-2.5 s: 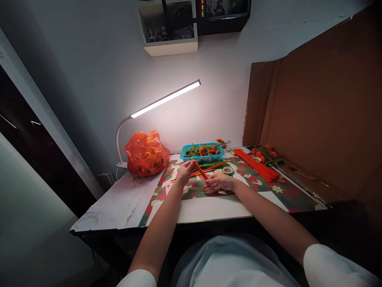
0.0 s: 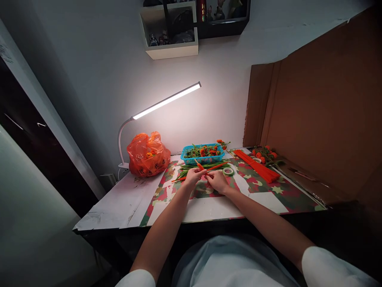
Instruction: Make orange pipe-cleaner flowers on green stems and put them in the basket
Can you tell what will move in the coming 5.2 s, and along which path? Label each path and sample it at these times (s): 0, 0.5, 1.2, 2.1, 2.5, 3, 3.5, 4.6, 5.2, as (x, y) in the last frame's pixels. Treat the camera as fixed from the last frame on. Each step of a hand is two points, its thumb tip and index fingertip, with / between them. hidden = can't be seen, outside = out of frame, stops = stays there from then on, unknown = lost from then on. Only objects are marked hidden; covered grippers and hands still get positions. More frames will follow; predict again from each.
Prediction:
orange pipe-cleaner coil: (203, 171) (202, 170) (203, 172) (203, 171) (202, 171) (201, 167) (201, 170) (200, 166) (196, 167)
thin wooden stick: (202, 170) (201, 169) (202, 171) (203, 171) (202, 171) (203, 171) (203, 171) (209, 171) (211, 176)
left hand: (208, 170)/(204, 174) (205, 168)/(204, 170) (208, 171)/(205, 174) (199, 164)/(199, 162) (200, 165)/(199, 166) (194, 160)/(199, 157) (197, 162)/(197, 162) (191, 160)/(191, 160) (207, 171)/(206, 169)
right hand: (204, 176)/(206, 183) (205, 171)/(204, 179) (202, 180)/(205, 184) (206, 176)/(207, 181) (201, 178)/(205, 184) (204, 175)/(205, 180) (206, 176)/(207, 181) (209, 169)/(209, 177) (207, 171)/(211, 179)

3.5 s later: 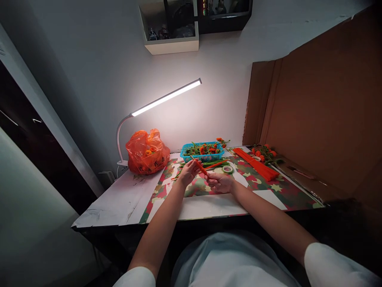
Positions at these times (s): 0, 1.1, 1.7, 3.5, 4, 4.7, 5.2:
orange pipe-cleaner coil: (201, 167) (200, 164) (195, 165) (180, 163) (180, 163) (173, 164) (167, 165)
thin wooden stick: (202, 169) (209, 169) (211, 174) (202, 176) stops
left hand: (196, 159)/(197, 160) (191, 158)/(191, 158) (206, 169)/(205, 167) (191, 161)/(189, 161) (191, 162)/(189, 163) (185, 160)/(181, 160) (177, 158)/(175, 159)
right hand: (206, 174)/(206, 178) (209, 166)/(209, 175) (206, 169)/(210, 177) unknown

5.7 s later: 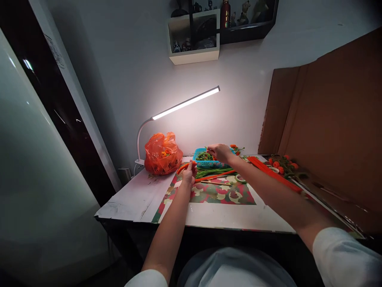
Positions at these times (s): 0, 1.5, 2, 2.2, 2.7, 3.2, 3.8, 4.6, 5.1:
orange pipe-cleaner coil: (185, 165) (193, 167) (197, 168) (198, 169) (200, 169) (202, 170) (200, 170) (201, 169) (203, 167)
left hand: (192, 159)/(194, 163) (204, 166)/(202, 165) (209, 171)/(206, 167) (210, 172)/(207, 169) (210, 173)/(208, 171) (211, 175)/(210, 174) (210, 171)/(209, 170) (209, 169)/(208, 168) (209, 167)/(209, 167)
right hand: (208, 152)/(208, 154) (212, 167)/(213, 171) (208, 168)/(211, 173) (210, 169)/(212, 173) (210, 171)/(210, 177) (210, 174)/(214, 179) (221, 174)/(222, 180) (224, 172)/(224, 178) (218, 175)/(219, 180)

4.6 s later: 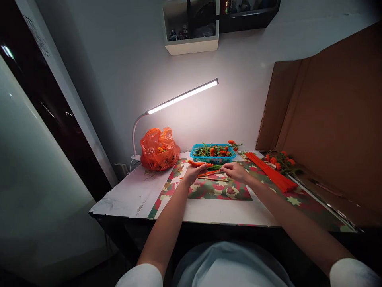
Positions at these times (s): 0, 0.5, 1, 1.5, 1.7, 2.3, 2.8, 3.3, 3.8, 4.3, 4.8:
orange pipe-cleaner coil: (198, 164) (200, 163) (201, 163) (200, 163) (201, 162) (200, 162) (202, 163) (213, 174) (220, 178) (215, 178) (216, 179)
green flower stem: (220, 169) (219, 170) (220, 174) (224, 182) (223, 181) (218, 179) (217, 174) (223, 165) (225, 168) (223, 166) (219, 170)
left hand: (206, 165)/(205, 164) (206, 163)/(206, 162) (205, 161)/(206, 161) (206, 160)/(208, 162) (203, 158)/(207, 161) (200, 157)/(203, 161) (203, 158)/(204, 161) (212, 172)/(211, 172) (214, 179)/(218, 183) (213, 168)/(212, 167) (215, 171)/(214, 171)
right hand: (221, 168)/(221, 173) (215, 171)/(216, 175) (212, 171)/(216, 176) (211, 172)/(213, 179) (211, 171)/(216, 178) (210, 172)/(214, 179) (214, 170)/(213, 172) (221, 164)/(222, 166) (227, 161)/(224, 158) (226, 167)/(224, 165) (228, 170)/(220, 167)

